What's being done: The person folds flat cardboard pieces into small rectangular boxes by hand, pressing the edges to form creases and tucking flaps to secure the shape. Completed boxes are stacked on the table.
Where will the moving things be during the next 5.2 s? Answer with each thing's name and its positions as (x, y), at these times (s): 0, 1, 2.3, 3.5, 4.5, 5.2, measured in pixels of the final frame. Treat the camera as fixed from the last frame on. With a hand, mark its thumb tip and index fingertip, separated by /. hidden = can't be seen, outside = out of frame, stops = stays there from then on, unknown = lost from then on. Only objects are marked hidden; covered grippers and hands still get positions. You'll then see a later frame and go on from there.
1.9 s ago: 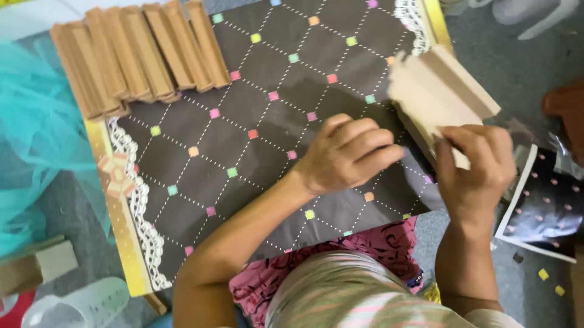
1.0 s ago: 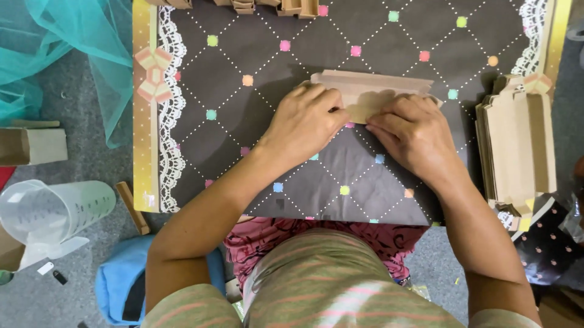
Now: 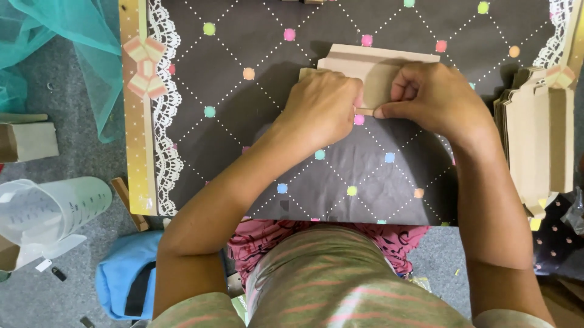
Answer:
brown cardboard box blank: (376, 82) (366, 103) (379, 78) (385, 79) (378, 87) (382, 92)
left hand: (342, 109)/(355, 109) (369, 152)/(373, 115) (376, 153)/(384, 113) (364, 144)/(362, 100) (350, 123)/(354, 122) (349, 91)/(353, 84)
right hand: (380, 118)/(399, 107) (377, 109)/(391, 112) (401, 126)/(393, 110) (374, 136)/(375, 107) (398, 115)/(382, 121) (395, 101)/(396, 79)

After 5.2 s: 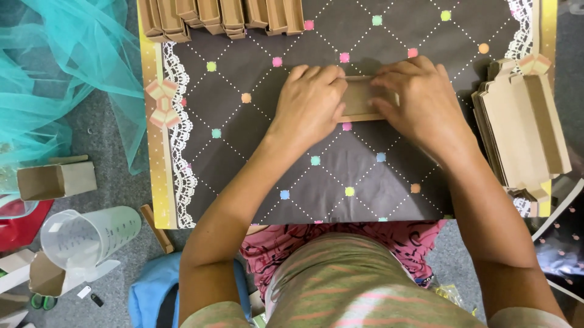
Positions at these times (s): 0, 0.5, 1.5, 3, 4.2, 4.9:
brown cardboard box blank: (361, 97) (359, 96) (360, 101) (359, 103) (351, 76) (347, 76)
left hand: (333, 100)/(335, 94) (328, 80)/(342, 64) (342, 90)/(340, 94) (355, 116)/(339, 82) (329, 102)/(322, 99) (327, 92)/(331, 95)
right hand: (375, 103)/(373, 84) (384, 70)/(369, 70) (373, 91)/(367, 84) (384, 99)/(368, 82) (364, 104)/(374, 97) (364, 90)/(363, 90)

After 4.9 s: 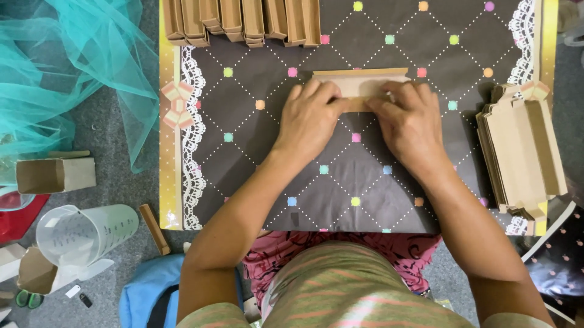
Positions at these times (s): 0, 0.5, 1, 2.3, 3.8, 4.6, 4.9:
left hand: (339, 105)/(343, 108) (336, 103)/(337, 95) (342, 102)/(341, 97) (358, 129)/(362, 94) (342, 106)/(346, 94) (340, 95)/(341, 101) (343, 93)/(348, 91)
right hand: (375, 105)/(374, 106) (382, 98)/(381, 85) (381, 94)/(379, 85) (357, 116)/(384, 79) (368, 102)/(370, 97) (373, 85)/(365, 74) (374, 82)/(371, 89)

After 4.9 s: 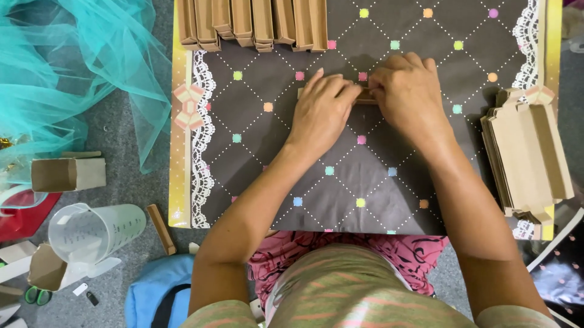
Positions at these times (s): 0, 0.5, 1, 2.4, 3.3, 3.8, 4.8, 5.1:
brown cardboard box blank: (364, 95) (371, 91) (362, 100) (369, 112) stops
left hand: (351, 95)/(356, 94) (352, 100)/(357, 89) (367, 120)/(360, 92) (371, 112)/(365, 65) (369, 113)/(363, 58) stops
right hand: (381, 85)/(378, 93) (385, 87)/(382, 78) (367, 82)/(376, 80) (374, 76)/(375, 60) (371, 70)/(376, 67) (374, 65)/(372, 67) stops

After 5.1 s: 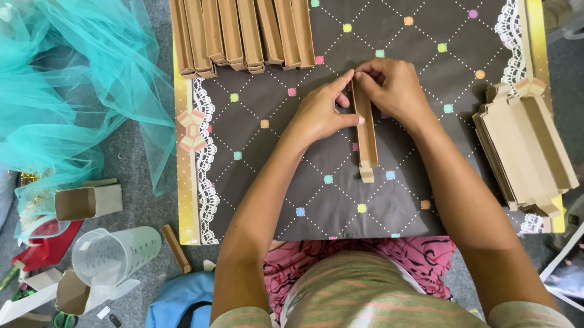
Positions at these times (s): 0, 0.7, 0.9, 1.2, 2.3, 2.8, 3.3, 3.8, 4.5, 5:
brown cardboard box blank: (364, 123) (365, 122) (376, 103) (369, 76) (356, 103) (358, 119) (358, 121) stops
left hand: (360, 121)/(352, 71) (360, 118)/(350, 70) (346, 104)/(346, 70) (340, 101)/(343, 76) (349, 100)/(343, 60) (352, 113)/(353, 79) (360, 114)/(356, 78) (361, 114)/(349, 83) (361, 116)/(355, 82) (362, 116)/(357, 83)
right hand: (361, 74)/(356, 78) (349, 96)/(361, 71) (355, 99)/(359, 72) (352, 99)/(354, 78) (352, 93)/(364, 53) (361, 84)/(366, 69) (360, 84)/(356, 78) (370, 77)/(361, 77) (362, 87)/(358, 75) (367, 81)/(362, 77)

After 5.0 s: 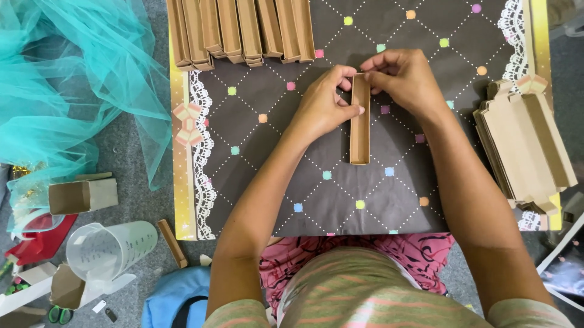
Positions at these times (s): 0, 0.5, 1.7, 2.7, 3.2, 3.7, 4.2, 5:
brown cardboard box blank: (360, 118) (362, 117) (374, 89) (356, 78) (360, 80) (371, 82) (371, 78) (375, 72)
left hand: (361, 111)/(357, 77) (363, 111)/(354, 74) (345, 92)/(348, 65) (346, 87)/(343, 85) (348, 87)/(352, 87) (351, 89)/(360, 85) (351, 102)/(370, 90) (356, 100)/(356, 93)
right hand: (367, 76)/(362, 71) (365, 75)/(365, 70) (366, 95)/(348, 71) (352, 91)/(363, 80) (359, 94)/(369, 84) (389, 98)/(392, 85) (370, 133)/(381, 125) (390, 75)/(381, 69)

